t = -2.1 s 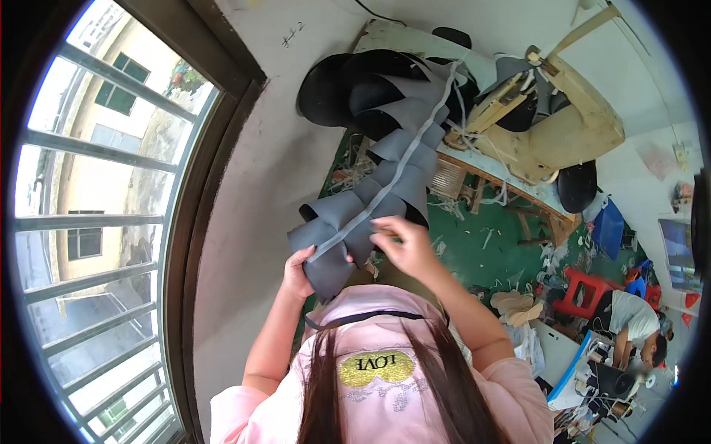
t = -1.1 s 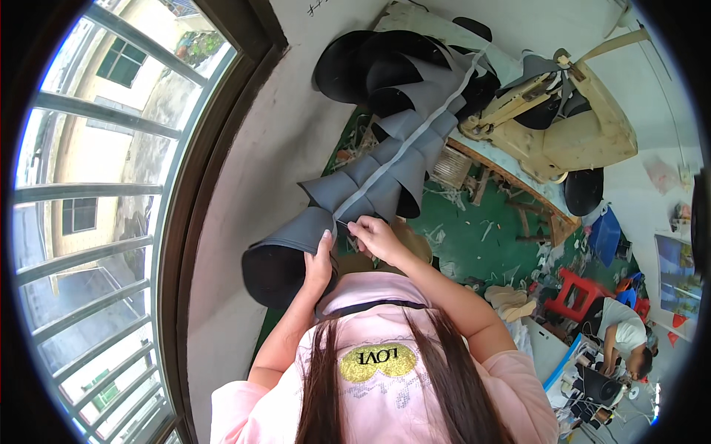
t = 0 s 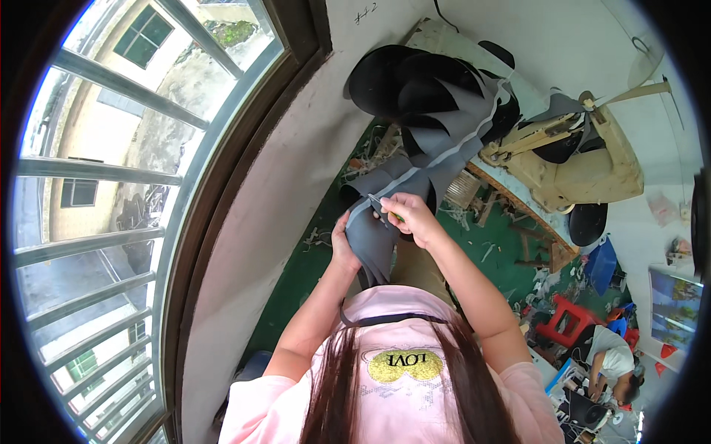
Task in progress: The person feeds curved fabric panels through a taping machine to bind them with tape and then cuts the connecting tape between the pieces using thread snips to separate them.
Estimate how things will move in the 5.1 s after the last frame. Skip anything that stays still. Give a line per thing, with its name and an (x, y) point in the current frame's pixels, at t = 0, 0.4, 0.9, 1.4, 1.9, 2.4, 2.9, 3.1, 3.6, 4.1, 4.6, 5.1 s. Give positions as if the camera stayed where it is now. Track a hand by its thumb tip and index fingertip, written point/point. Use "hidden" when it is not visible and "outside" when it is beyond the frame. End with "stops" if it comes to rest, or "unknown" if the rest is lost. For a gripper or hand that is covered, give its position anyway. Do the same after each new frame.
thread snips: (381, 204) (450, 171) (417, 180) (409, 186) (423, 216) (402, 231) (395, 224) (398, 223) (394, 210) (455, 190) (455, 183) (424, 191)
chain of taped gray fabric panels: (444, 147) (462, 123) (467, 131) (468, 141) (469, 154) (450, 156) (450, 150) (449, 151) (450, 145) (464, 130) (449, 134) (455, 129)
nested stack of gray fabric panels: (370, 242) (402, 201) (368, 206) (353, 216) (368, 234) (320, 249) (314, 261) (314, 268) (331, 264) (337, 242) (379, 246) (375, 237)
left hand: (348, 211)/(372, 210) (397, 172)/(426, 184) (377, 199)/(396, 213) (386, 210)/(392, 210) (394, 233)/(412, 241) (376, 235)/(380, 230) (378, 235)/(376, 231) (379, 238)/(375, 231) (384, 236)/(381, 231) (385, 227)/(366, 225) (415, 223)/(406, 217) (409, 209)/(406, 207)
right hand: (384, 201)/(386, 212) (443, 175)/(444, 174) (410, 195)/(409, 167) (402, 195)/(402, 184) (422, 211)/(422, 207) (411, 231)/(408, 243) (400, 221)/(398, 238) (401, 219)/(401, 234) (400, 209)/(398, 223) (455, 190)/(456, 193) (460, 186)/(455, 180) (419, 202)/(417, 184)

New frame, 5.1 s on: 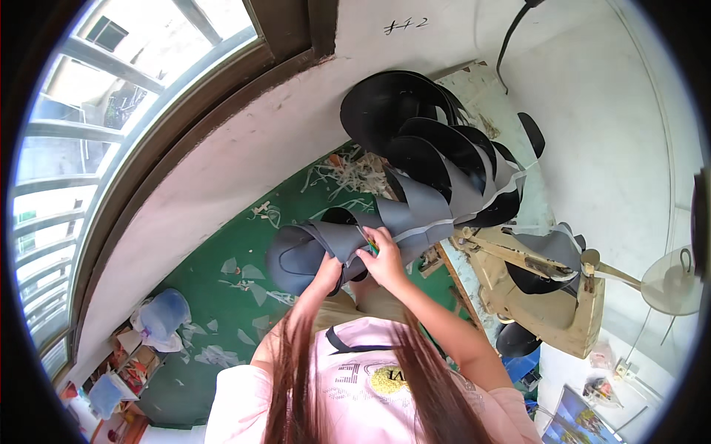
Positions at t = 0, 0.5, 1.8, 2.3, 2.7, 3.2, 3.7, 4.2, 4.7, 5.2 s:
thread snips: (370, 242) (386, 242) (383, 279) (376, 275) (427, 251) (410, 249) (424, 243) (419, 252) (421, 245) (418, 258)
chain of taped gray fabric panels: (439, 194) (453, 208) (453, 213) (452, 212) (462, 202) (452, 203) (454, 200) (461, 201) (478, 200) (466, 205)
nested stack of gray fabric panels: (302, 258) (298, 269) (284, 298) (276, 299) (327, 262) (265, 270) (323, 237) (346, 258) (344, 269) (311, 286)
left hand: (347, 249)/(348, 242) (356, 294)/(359, 255) (349, 296)/(347, 278) (352, 300)/(349, 280) (381, 254)/(381, 255) (329, 273)/(325, 268) (372, 249)/(358, 243) (388, 274)/(388, 259) (391, 281)/(395, 269) (383, 281)/(380, 261)
right hand: (359, 251)/(366, 231) (367, 255)/(377, 217) (387, 289)/(398, 282) (382, 282)/(386, 280) (427, 255)/(434, 247) (408, 257)/(417, 249) (426, 245)/(427, 239) (421, 252)/(426, 242) (416, 239)/(421, 236) (420, 268)/(430, 262)

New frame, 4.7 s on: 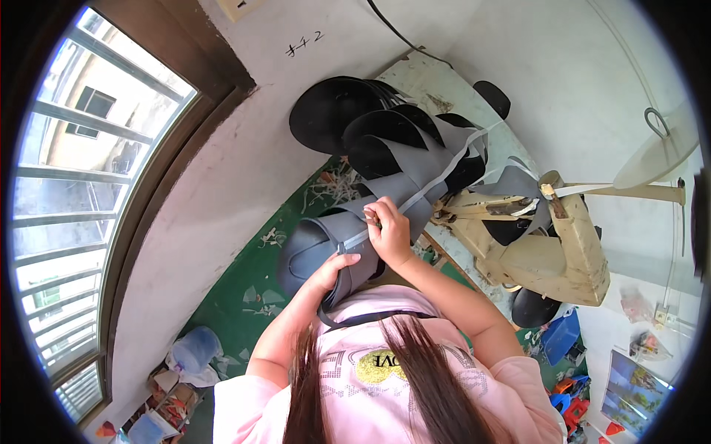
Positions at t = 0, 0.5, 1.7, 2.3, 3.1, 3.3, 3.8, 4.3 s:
thread snips: (373, 218) (376, 232) (367, 238) (365, 237) (428, 220) (409, 212) (413, 201) (399, 179)
chain of taped gray fabric panels: (420, 164) (408, 172) (404, 174) (401, 170) (418, 173) (414, 170) (413, 165) (413, 159)
nested stack of gray fabric panels: (314, 255) (286, 273) (286, 281) (293, 277) (331, 249) (338, 242) (330, 238) (330, 243)
left hand: (356, 258)/(366, 250) (349, 258)/(347, 244) (349, 258)/(347, 249) (355, 264)/(348, 248) (379, 240)/(380, 236) (365, 223)/(375, 222) (387, 245)/(391, 226) (372, 241)/(386, 237)
right hand: (367, 213)/(370, 209) (382, 241)/(389, 233) (371, 239)/(373, 253) (367, 234)/(368, 245) (428, 223)/(427, 218) (411, 214)/(412, 198) (412, 204)/(414, 201) (394, 181)/(402, 176)

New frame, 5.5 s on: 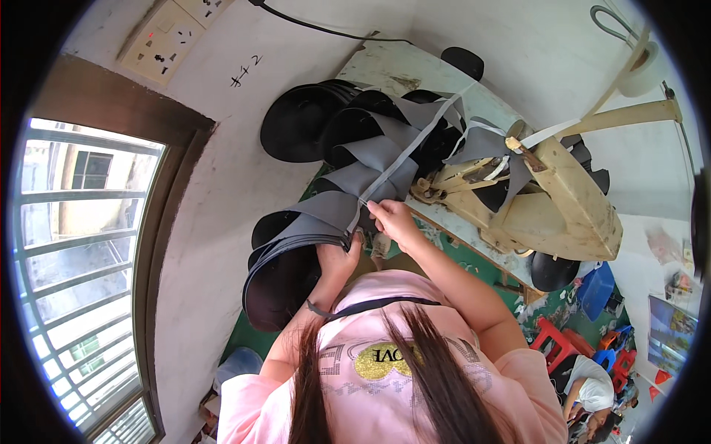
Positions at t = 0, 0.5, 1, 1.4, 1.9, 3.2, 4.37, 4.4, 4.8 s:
thread snips: (366, 204) (379, 198) (417, 212) (429, 218) (424, 193) (396, 102) (542, 49) (540, 42) hidden
chain of taped gray fabric panels: (383, 150) (396, 147) (403, 144) (403, 144) (403, 144) (412, 104) (470, 108) (469, 106) (499, 16)
nested stack of gray fabric panels: (291, 272) (282, 268) (279, 147) (292, 122) (316, 110) (314, 105) stops
left hand: (356, 236)/(345, 219) (330, 239)/(320, 229) (329, 134)/(307, 120) (346, 108)/(329, 104) (360, 75)/(346, 83) (384, 118)/(391, 119) (466, 105)/(469, 107) (464, 96)/(465, 99) (462, 30)/(464, 33)
right hand: (369, 202)/(372, 218) (380, 201)/(387, 212) (411, 217)/(416, 221) (426, 224)/(430, 226) (426, 200)/(428, 199) (397, 104)/(410, 118) (541, 55)/(540, 61) (533, 44)/(532, 51) unknown

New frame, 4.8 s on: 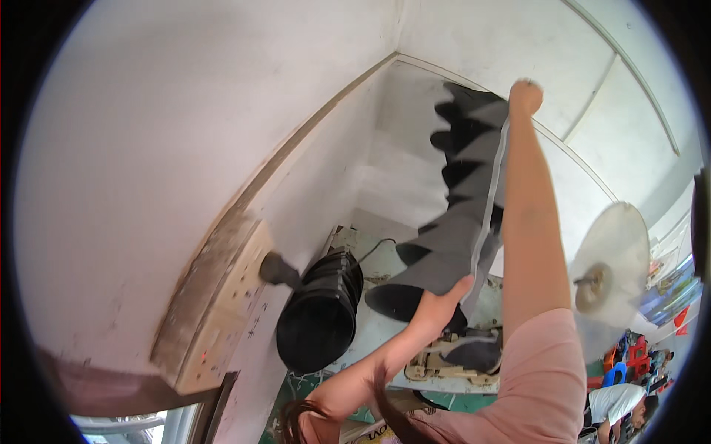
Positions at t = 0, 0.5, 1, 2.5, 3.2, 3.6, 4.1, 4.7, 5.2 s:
chain of taped gray fabric panels: (461, 205) (413, 298) (357, 378) (347, 388) (346, 395) (346, 394) (348, 394) (355, 383) (353, 394)
left hand: (467, 278)/(460, 268) outside outside outside outside outside outside outside outside
right hand: (520, 81)/(520, 87) (536, 118)/(531, 125) (383, 375)/(403, 363) outside outside outside outside outside outside

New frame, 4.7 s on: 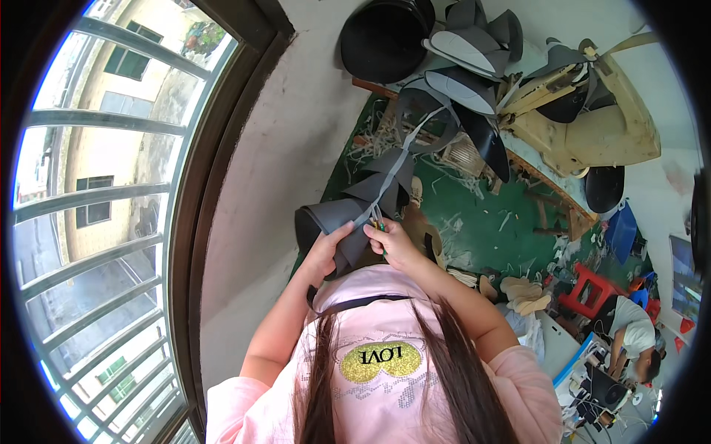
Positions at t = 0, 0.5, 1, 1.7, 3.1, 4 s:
thread snips: (378, 220) (368, 227) (355, 232) (393, 204) (394, 217) (399, 175)
chain of taped gray fabric panels: (420, 124) (415, 136) (414, 138) (416, 140) (424, 134) (419, 124)
left hand: (348, 223)/(354, 221) (331, 239)/(336, 234) (335, 247)/(335, 239) (336, 242)/(350, 230) (354, 215)/(362, 214) (357, 207)/(354, 204)
right hand: (367, 227)/(370, 231) (373, 224)/(371, 242) (355, 232)/(365, 253) (389, 207)/(388, 223) (391, 211)/(386, 223) (382, 187)/(385, 189)

